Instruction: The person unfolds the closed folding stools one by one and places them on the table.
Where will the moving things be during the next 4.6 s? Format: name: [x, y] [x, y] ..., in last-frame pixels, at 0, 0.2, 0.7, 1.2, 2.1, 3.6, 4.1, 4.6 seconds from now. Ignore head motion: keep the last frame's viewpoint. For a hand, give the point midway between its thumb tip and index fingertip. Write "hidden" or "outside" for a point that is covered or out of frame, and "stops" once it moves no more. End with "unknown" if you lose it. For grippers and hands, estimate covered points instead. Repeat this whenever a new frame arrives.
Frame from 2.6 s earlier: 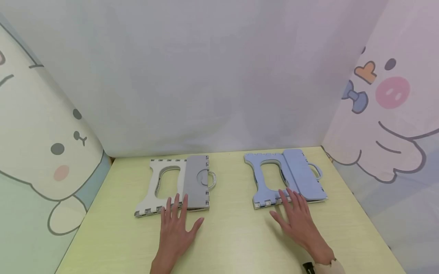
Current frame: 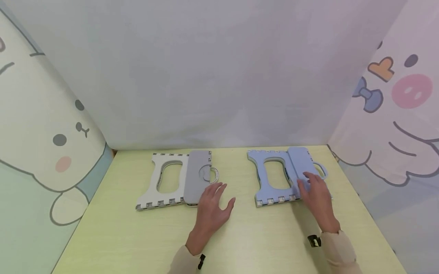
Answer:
left hand: [231, 195] [235, 195] [245, 194] [255, 194] [267, 195] [282, 194] [286, 194] [289, 196]
right hand: [305, 179] [307, 178] [312, 175] [317, 171] [322, 170] [331, 173] stops

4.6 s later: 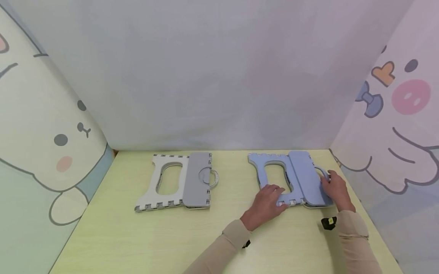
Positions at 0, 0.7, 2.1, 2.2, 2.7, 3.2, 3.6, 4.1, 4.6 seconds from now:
right hand: [331, 177] [328, 176] [331, 177] [331, 176] [331, 174] [331, 172] [332, 169] [332, 166] [332, 163]

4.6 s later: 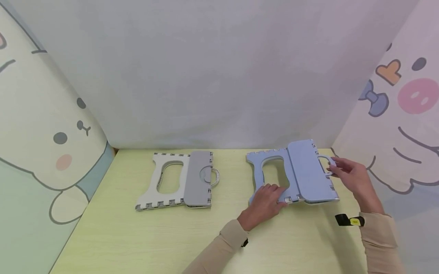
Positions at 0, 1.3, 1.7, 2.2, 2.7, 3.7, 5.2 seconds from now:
blue folding stool: [294, 174] [296, 172] [296, 171] [298, 170] [299, 169] [302, 168] [306, 168]
right hand: [335, 163] [338, 159] [341, 157] [342, 155] [343, 151] [342, 147] [334, 143]

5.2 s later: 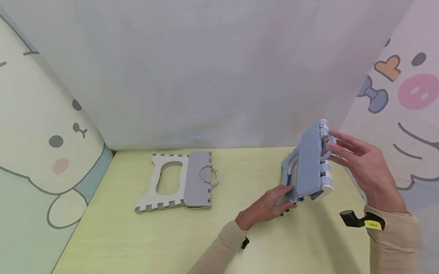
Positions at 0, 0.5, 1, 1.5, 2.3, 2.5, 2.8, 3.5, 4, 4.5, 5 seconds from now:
right hand: [335, 141] [331, 141] [328, 140] [326, 141] [329, 146] [330, 149] [329, 154] [325, 166] [321, 175] [318, 184] [313, 191]

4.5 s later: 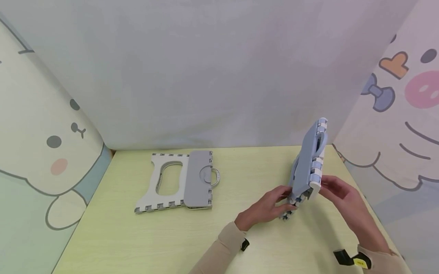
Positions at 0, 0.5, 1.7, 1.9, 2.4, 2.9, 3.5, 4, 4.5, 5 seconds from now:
left hand: [299, 203] [299, 202] [299, 202] [298, 201] [297, 201] [299, 202] [298, 199] [296, 198] [294, 197] [292, 197]
right hand: [321, 185] [315, 192] [307, 193] [306, 194] [303, 195] [304, 196] [306, 196] [309, 198] [310, 200] [313, 201]

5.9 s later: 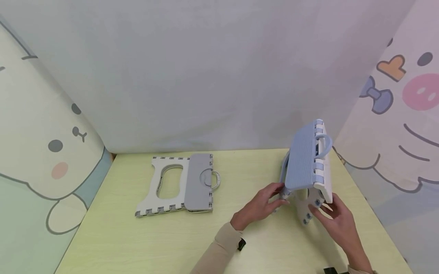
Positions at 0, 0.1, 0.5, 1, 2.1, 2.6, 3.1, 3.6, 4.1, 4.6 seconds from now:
right hand: [319, 202] [319, 203] [320, 202] [321, 203] [326, 204] [327, 204] stops

